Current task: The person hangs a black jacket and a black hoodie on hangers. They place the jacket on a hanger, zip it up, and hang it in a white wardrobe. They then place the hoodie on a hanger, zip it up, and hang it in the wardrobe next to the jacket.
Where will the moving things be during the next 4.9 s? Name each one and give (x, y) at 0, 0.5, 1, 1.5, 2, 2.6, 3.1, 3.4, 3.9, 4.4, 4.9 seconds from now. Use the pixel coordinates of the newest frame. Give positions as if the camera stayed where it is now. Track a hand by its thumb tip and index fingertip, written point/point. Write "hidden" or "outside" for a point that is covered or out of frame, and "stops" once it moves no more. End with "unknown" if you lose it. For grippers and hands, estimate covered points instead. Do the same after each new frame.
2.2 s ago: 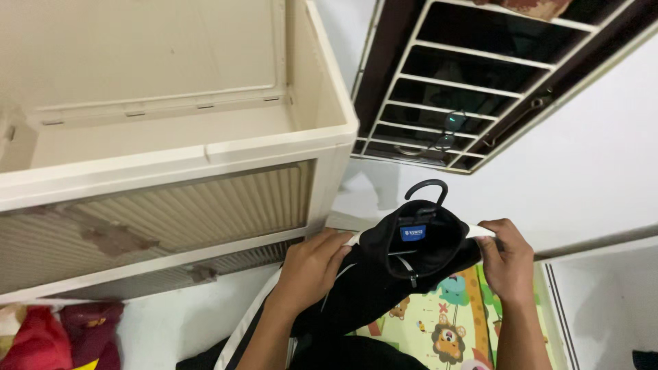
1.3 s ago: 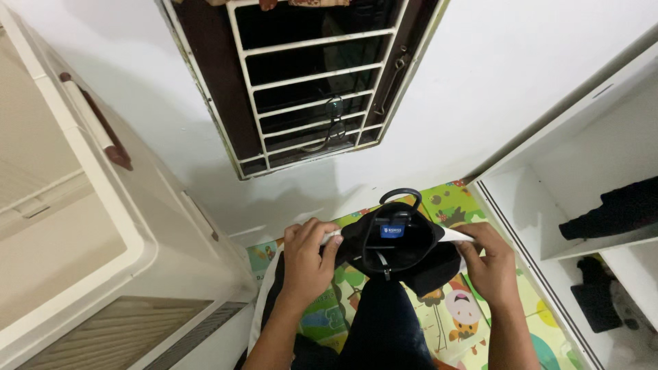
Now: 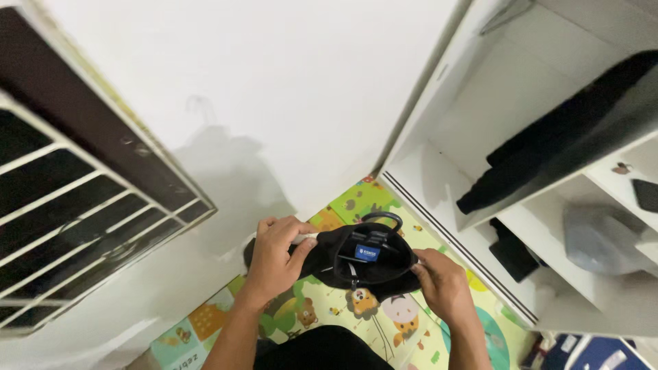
black jacket with white stripes on a hanger: (355, 265) (413, 253) (432, 253) (471, 197) (502, 164) (565, 129) (603, 84) (607, 83) (574, 115) stops
black plastic hanger: (504, 17) (504, 17) (504, 17) (504, 17) (504, 17) (504, 17) (504, 17) (504, 17) (504, 17) outside outside
left hand: (316, 240)/(314, 229) (477, 206)/(479, 199) (540, 148)/(543, 145) (567, 165)/(547, 171) (650, 111)/(648, 83) outside outside outside outside outside outside
right hand: (413, 266)/(412, 251) (484, 253)/(490, 244) (537, 238)/(538, 242) (583, 197)/(570, 196) (627, 126)/(618, 120) outside outside outside outside outside outside

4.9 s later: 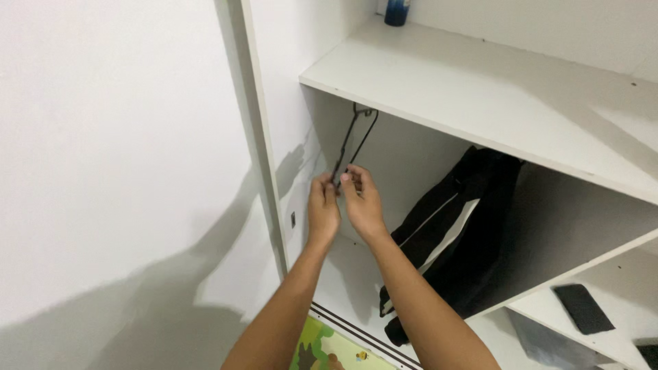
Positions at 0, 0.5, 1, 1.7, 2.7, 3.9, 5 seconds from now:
black plastic hanger: (352, 144) (315, 285) (273, 345) outside outside outside hidden
left hand: (328, 186)/(332, 179) (294, 337)/(295, 327) outside outside outside unknown
right hand: (344, 176)/(349, 167) (308, 298)/(305, 287) outside outside outside outside unknown

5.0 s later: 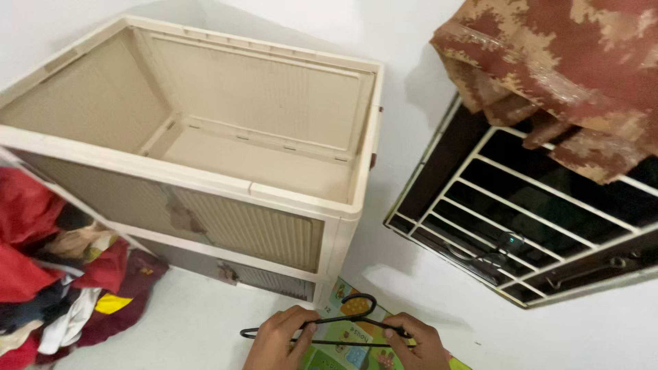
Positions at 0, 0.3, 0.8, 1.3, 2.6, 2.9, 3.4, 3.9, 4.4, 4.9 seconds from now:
black plastic hanger: (347, 329) (302, 336) outside outside outside outside outside outside outside outside
left hand: (310, 327)/(312, 320) (266, 345)/(269, 337) outside outside outside outside outside outside outside outside
right hand: (387, 330)/(384, 323) (349, 329)/(348, 327) outside outside outside outside outside outside outside outside

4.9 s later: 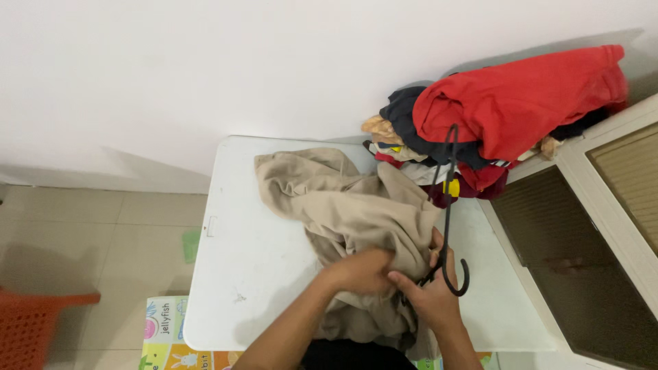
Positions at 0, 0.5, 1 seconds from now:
black plastic hanger: (445, 226) (521, 273) (486, 249)
beige hoodie: (360, 231) (374, 238) (382, 248)
left hand: (398, 281)/(397, 271) (316, 198)/(288, 173) (347, 240)/(353, 241)
right hand: (393, 275)/(430, 233) (483, 276)/(501, 276) (445, 277)/(470, 262)

